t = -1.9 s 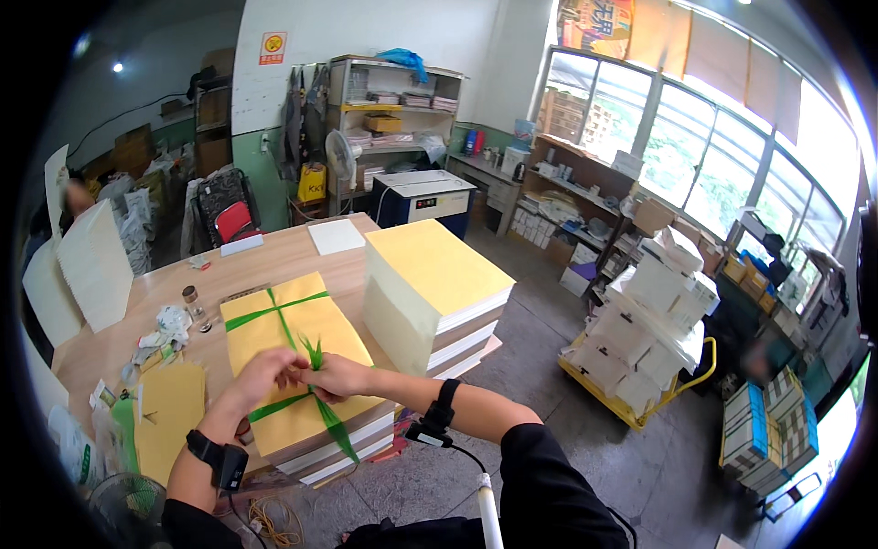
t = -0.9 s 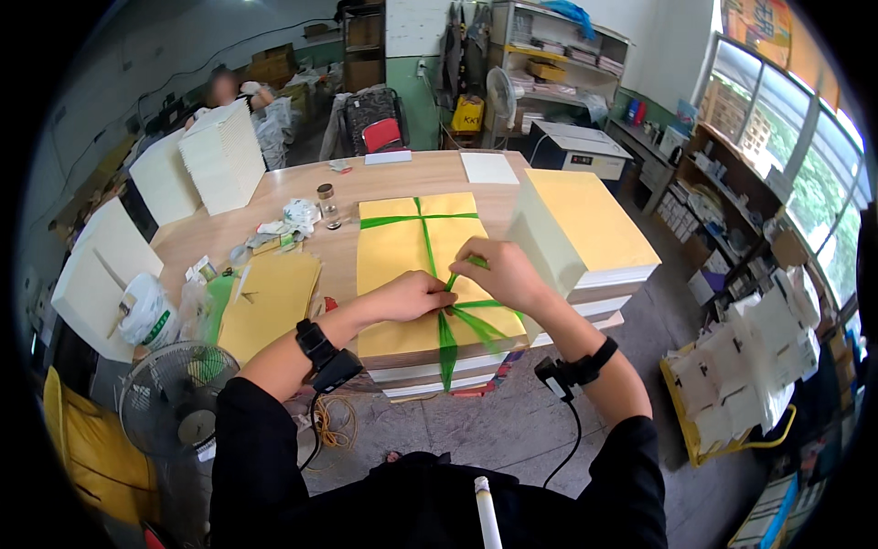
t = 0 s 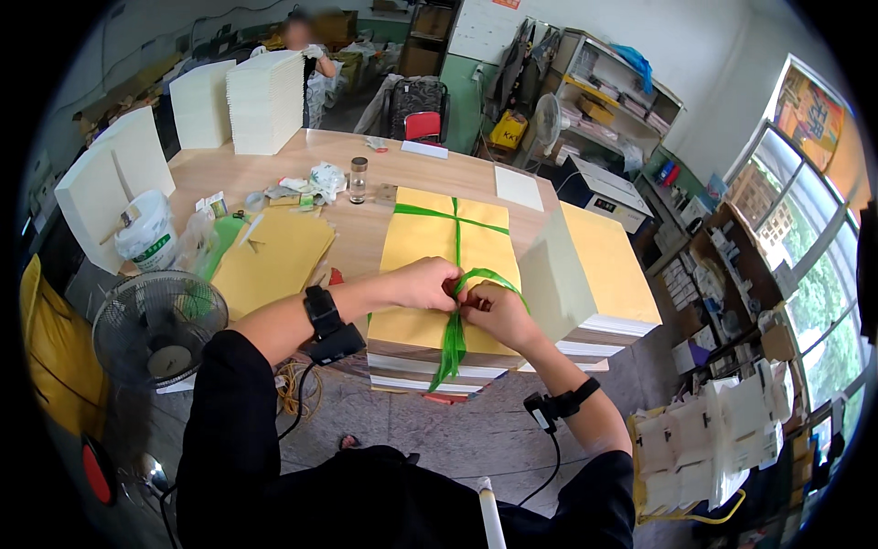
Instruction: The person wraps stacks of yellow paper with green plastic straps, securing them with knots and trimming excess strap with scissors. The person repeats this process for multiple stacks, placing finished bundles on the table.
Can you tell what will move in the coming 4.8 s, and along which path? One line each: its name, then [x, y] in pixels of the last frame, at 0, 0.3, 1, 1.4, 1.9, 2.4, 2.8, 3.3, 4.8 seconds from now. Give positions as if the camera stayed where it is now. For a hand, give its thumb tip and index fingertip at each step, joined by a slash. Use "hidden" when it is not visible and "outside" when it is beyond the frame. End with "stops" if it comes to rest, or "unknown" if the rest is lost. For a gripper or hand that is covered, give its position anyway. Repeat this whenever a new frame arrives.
green plastic strap: [457, 302] [460, 300] [458, 305] [465, 312] [479, 325] [467, 321] [455, 312] stops
black-handled scissors: [301, 287] [301, 287] [301, 287] [301, 287] [310, 292] [314, 306] [330, 289] [496, 355] [466, 292]
left hand: [453, 307]/[457, 301] [461, 296]/[454, 289] [440, 322]/[434, 310] [349, 248]/[355, 248] [315, 307]/[312, 303] [323, 319]/[312, 315] [326, 287]/[330, 275] [475, 369]/[454, 358] [410, 413]/[416, 414]
right hand: [463, 312]/[465, 306] [468, 305]/[468, 302] [479, 302]/[484, 298] [543, 314]/[542, 306] [523, 313]/[525, 290] [491, 446]/[481, 444] [519, 357]/[510, 337] [493, 364]/[485, 342] [503, 292]/[494, 271]

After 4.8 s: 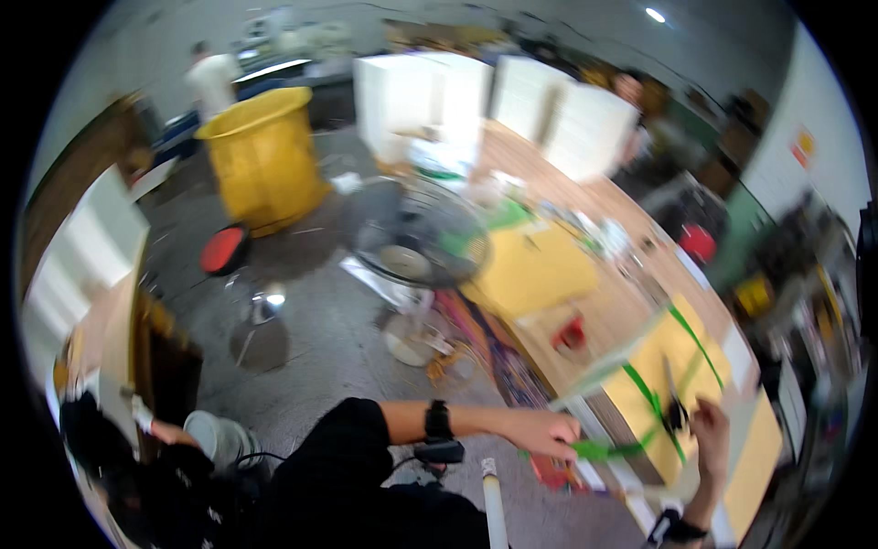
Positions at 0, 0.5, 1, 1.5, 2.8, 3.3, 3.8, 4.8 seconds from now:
green plastic strap: [593, 450] [633, 548] outside [626, 535] outside outside outside outside
yellow-topped paper stack: [745, 460] [745, 460] [745, 460] [745, 460] [745, 460] [730, 493] stops
left hand: [568, 458]/[566, 462] [641, 548]/outside [620, 466]/[599, 471] [603, 472]/[600, 482] [718, 466]/[698, 478] [723, 488]/[724, 468] [715, 483]/[714, 471] [719, 477]/[722, 479]
right hand: [689, 422]/[694, 401] outside/[620, 535] outside [650, 522]/[638, 521] outside [737, 539]/[731, 537] [730, 546]/[724, 541] outside

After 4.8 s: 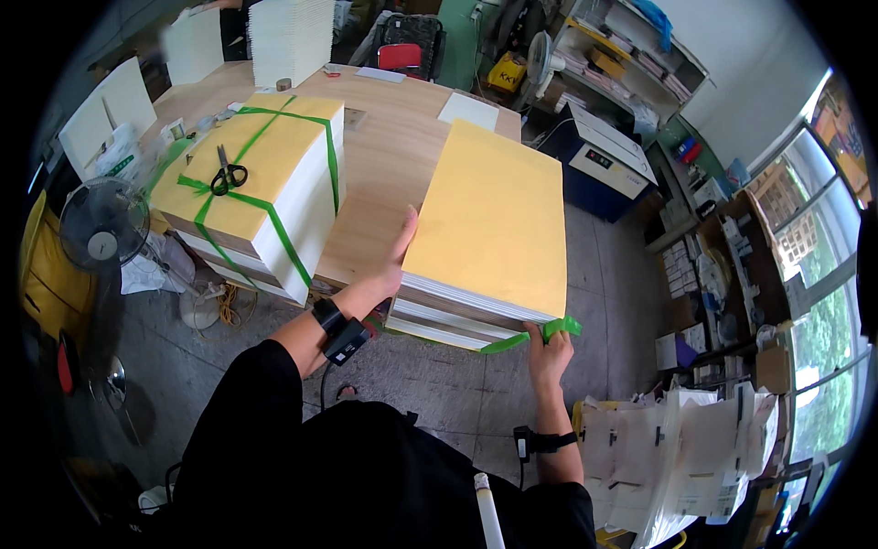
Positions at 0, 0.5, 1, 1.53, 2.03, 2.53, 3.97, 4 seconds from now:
green plastic strap: [538, 334] [560, 356] [542, 338] [538, 338] [538, 337] [540, 341] [509, 244] [508, 245]
left hand: [411, 210]/[446, 214] [422, 194]/[424, 200] [436, 211]/[427, 229] [433, 211]/[430, 226] [474, 223]/[466, 197] [497, 302]/[505, 268] [547, 188]/[558, 160] [541, 215]/[561, 187]
right hand: [529, 324]/[541, 326] [587, 315]/[578, 313] [565, 291]/[564, 293] [565, 294]/[566, 296] [561, 296]/[563, 297] [566, 301]/[570, 308] [511, 266]/[499, 283] [509, 266]/[498, 282]

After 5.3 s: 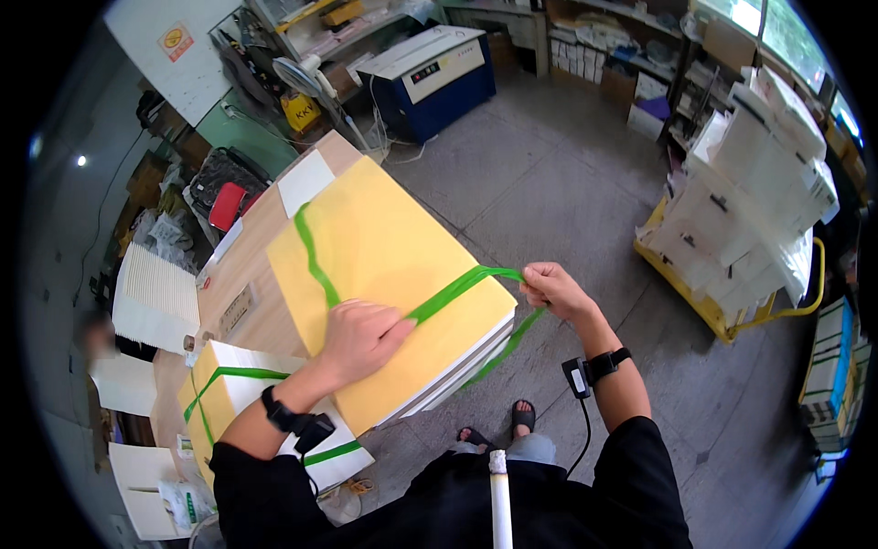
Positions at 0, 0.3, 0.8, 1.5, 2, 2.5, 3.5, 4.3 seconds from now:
green plastic strap: [457, 288] [433, 306] [419, 298] [471, 262] [406, 309] [368, 330] [443, 299] [396, 313]
left hand: [407, 325]/[381, 336] [387, 343]/[356, 350] [360, 315]/[351, 332] [376, 327]/[387, 312] [381, 325]/[392, 308] [376, 318]/[382, 302] [380, 362]/[388, 334] [344, 373]/[354, 345]
right hand: [523, 270]/[527, 288] [540, 317]/[543, 327] [486, 332]/[474, 331] [435, 379]/[424, 395] [344, 408]/[348, 420] [352, 347]/[345, 351] [525, 215]/[544, 234] [486, 329]/[486, 332]

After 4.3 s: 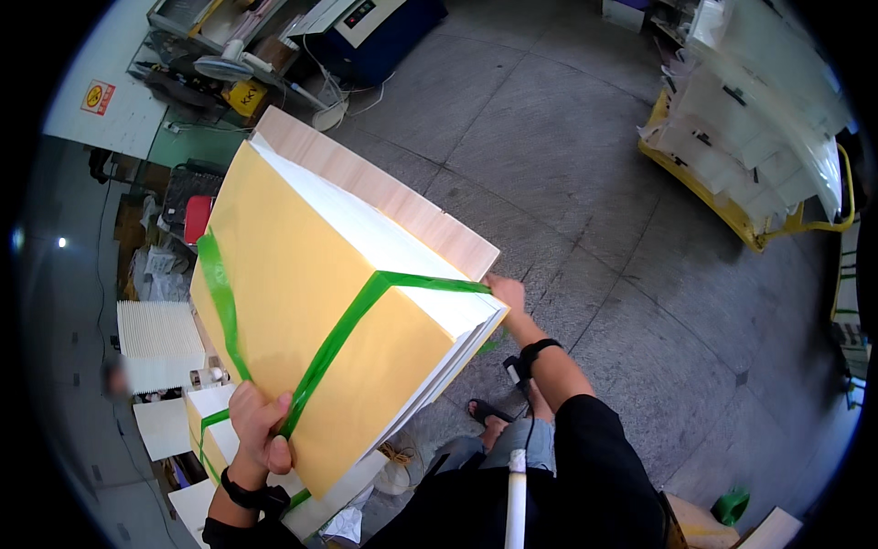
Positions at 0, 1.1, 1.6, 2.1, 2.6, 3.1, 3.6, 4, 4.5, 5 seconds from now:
green plastic strap: [357, 309] [359, 323] [287, 423] [311, 381] [336, 312] [320, 345] [314, 355] [375, 388] [376, 350] [370, 351]
left hand: [284, 433]/[288, 395] [309, 406]/[301, 382] [299, 382]/[318, 365] [317, 390]/[327, 371] [310, 367]/[312, 369] [313, 350]/[318, 345] [301, 368]/[300, 358] [330, 391]/[336, 389] [340, 328]/[330, 317] [337, 310]/[327, 304]
right hand: [483, 286]/[485, 288] [371, 414]/[381, 413] [273, 476]/[282, 467] [310, 395]/[309, 396] [523, 150]/[467, 55] [320, 349]/[300, 329] [348, 332]/[329, 316] [362, 315]/[359, 315] [357, 307]/[346, 305] [345, 311]/[351, 298]

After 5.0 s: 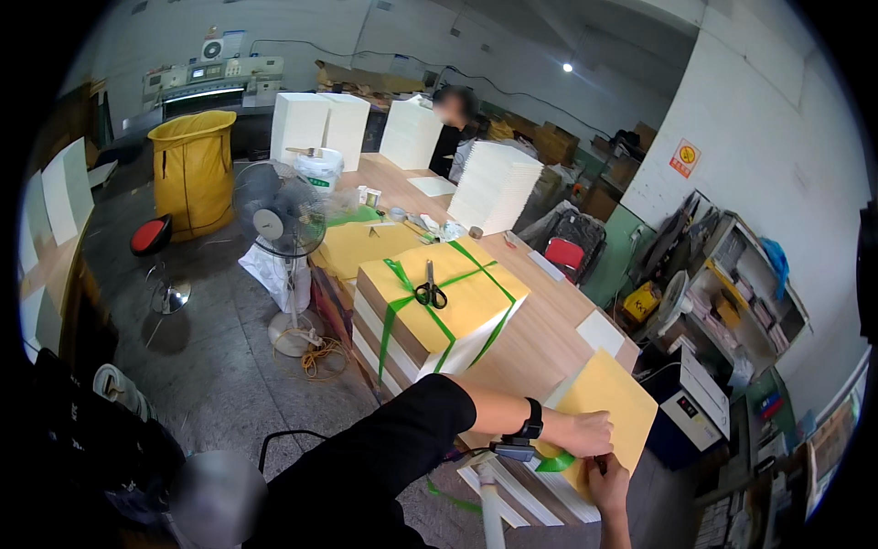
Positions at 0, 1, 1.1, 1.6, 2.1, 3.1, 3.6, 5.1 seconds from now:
green plastic strap: [557, 463] [569, 438] [576, 445] [569, 439] [581, 448] [578, 457] [563, 438] [506, 457]
left hand: [588, 453]/[590, 447] [618, 370]/[628, 366] [618, 334]/[633, 326] [585, 368]/[599, 343] [598, 434]/[578, 432] [610, 429]/[595, 431] [609, 418]/[594, 422] [563, 409]/[556, 403]
right hand: [593, 461]/[595, 463] [581, 458]/[583, 462] [580, 457]/[582, 461] [577, 452]/[580, 456] [583, 457]/[588, 461] [499, 532]/[491, 527] [472, 512]/[468, 507] [476, 502]/[467, 498]

